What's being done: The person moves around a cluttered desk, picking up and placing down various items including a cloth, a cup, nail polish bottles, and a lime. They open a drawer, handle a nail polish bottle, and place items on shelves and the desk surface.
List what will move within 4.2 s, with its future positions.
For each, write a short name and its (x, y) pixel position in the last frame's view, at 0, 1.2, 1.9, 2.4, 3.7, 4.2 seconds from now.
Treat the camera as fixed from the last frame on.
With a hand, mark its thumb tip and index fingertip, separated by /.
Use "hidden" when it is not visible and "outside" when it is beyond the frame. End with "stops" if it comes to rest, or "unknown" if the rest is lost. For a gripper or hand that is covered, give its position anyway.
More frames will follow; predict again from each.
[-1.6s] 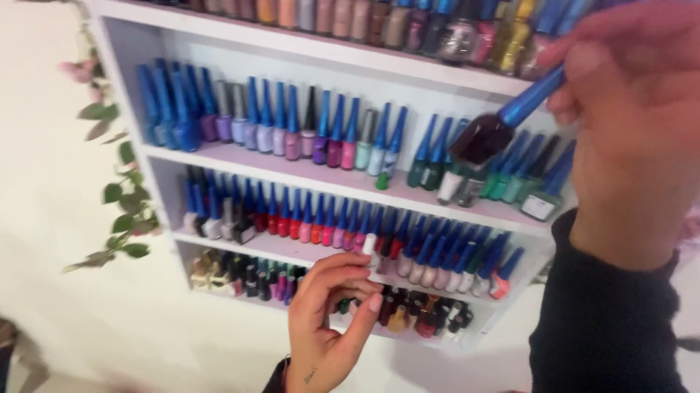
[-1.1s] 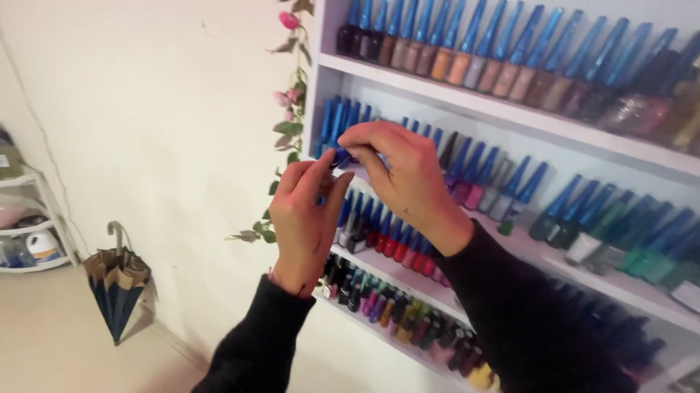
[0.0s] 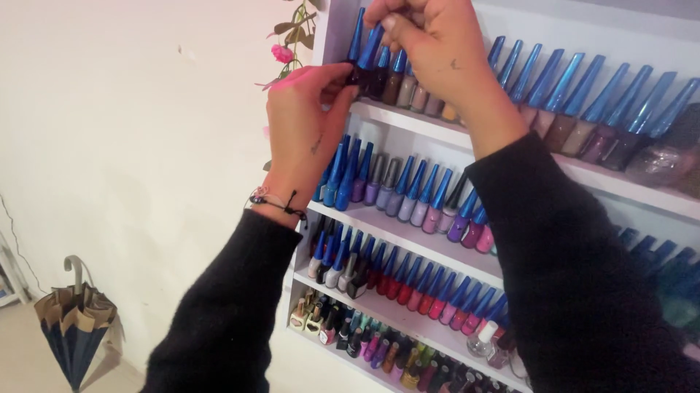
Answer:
dark nail polish bottle with blue cap: (364, 63) (368, 64) (379, 78) hidden hidden hidden
left hand: (353, 90)/(352, 69) (370, 87)/(353, 82) (358, 139)/(359, 109) outside unknown
right hand: (390, 20)/(372, 16) (389, 15)/(388, 21) (419, 71)/(419, 70) outside unknown

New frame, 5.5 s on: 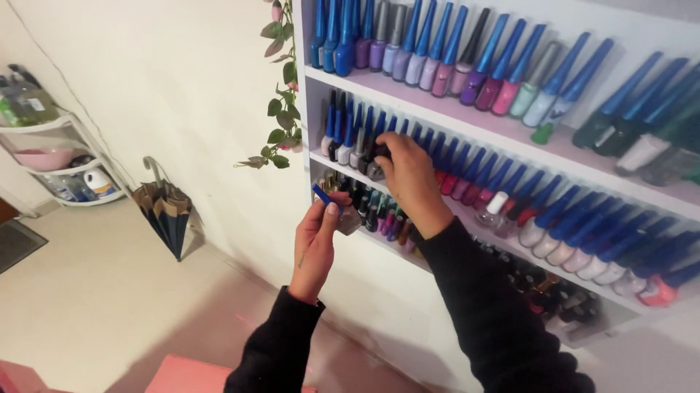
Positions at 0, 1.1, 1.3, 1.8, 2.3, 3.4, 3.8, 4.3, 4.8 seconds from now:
gold glitter nail polish bottle with blue cap: (340, 214) outside outside outside outside hidden hidden hidden hidden
left hand: (332, 205)/(345, 194) outside outside outside outside unknown
right hand: (379, 154)/(383, 137) outside outside outside outside outside outside outside unknown

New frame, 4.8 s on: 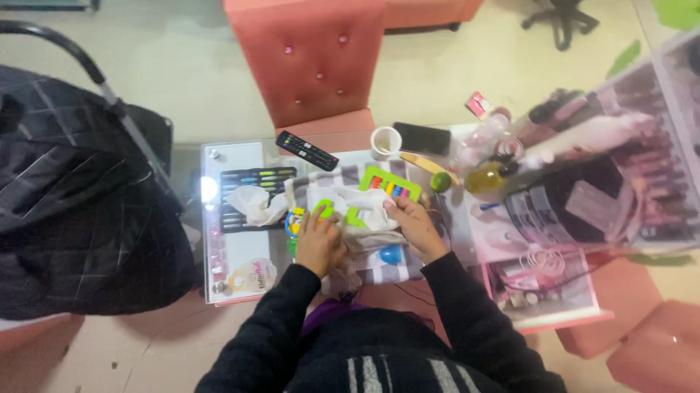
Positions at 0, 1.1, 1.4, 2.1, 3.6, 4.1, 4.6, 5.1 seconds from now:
white crumpled tissue: (367, 206) (377, 261) (516, 321) outside hidden hidden hidden hidden
gray cloth: (352, 242) (334, 271) (503, 318) outside (326, 231) (368, 215) (356, 209) (343, 226)
blue plastic egg: (390, 254) (390, 254) (390, 254) (390, 254) (386, 245) (396, 236) (366, 227) (247, 226)
left hand: (342, 242)/(337, 235) (361, 261)/(346, 264) (536, 316)/(523, 307) outside (338, 232)/(326, 222) (369, 227)/(361, 209) (369, 235)/(354, 217) (261, 226)/(239, 209)
right hand: (385, 203)/(381, 201) (360, 246)/(347, 245) (555, 286)/(539, 312) outside (390, 259)/(387, 235) (391, 245)/(397, 221) (375, 245)/(376, 215) (358, 227)/(353, 220)

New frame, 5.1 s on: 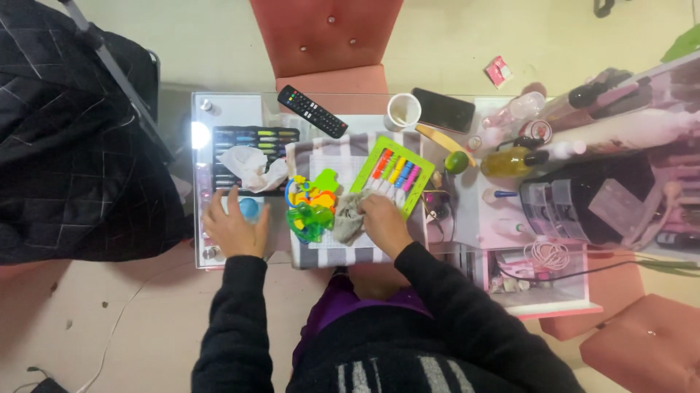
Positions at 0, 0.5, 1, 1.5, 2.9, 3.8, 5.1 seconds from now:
gray cloth: (350, 216) (359, 202) stops
green lime: (456, 163) (456, 163) (456, 163) (463, 211) (207, 283) (3, 154) outside
green and pink toy abacus: (392, 178) (392, 178) (393, 179) (378, 164) stops
left hand: (262, 208)/(239, 190) (353, 178)/(348, 147) (412, 195)/(418, 169) (416, 213)/(424, 196) (157, 308)/(140, 294) outside outside
right hand: (366, 218)/(361, 211) (431, 192)/(436, 182) (455, 182)/(467, 168) (453, 208)/(474, 197) (176, 277)/(175, 271) outside outside

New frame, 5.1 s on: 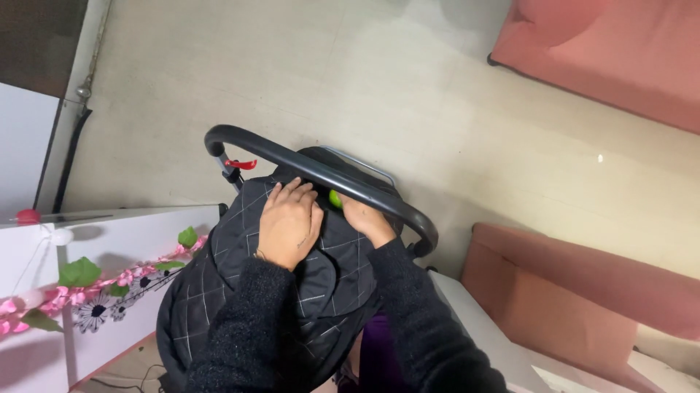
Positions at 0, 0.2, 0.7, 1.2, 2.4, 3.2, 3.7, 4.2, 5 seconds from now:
left hand: (316, 202)/(315, 195) (313, 228)/(317, 210) outside outside outside outside outside outside outside
right hand: (338, 191)/(340, 188) (361, 212)/(351, 199) outside outside outside outside outside outside outside

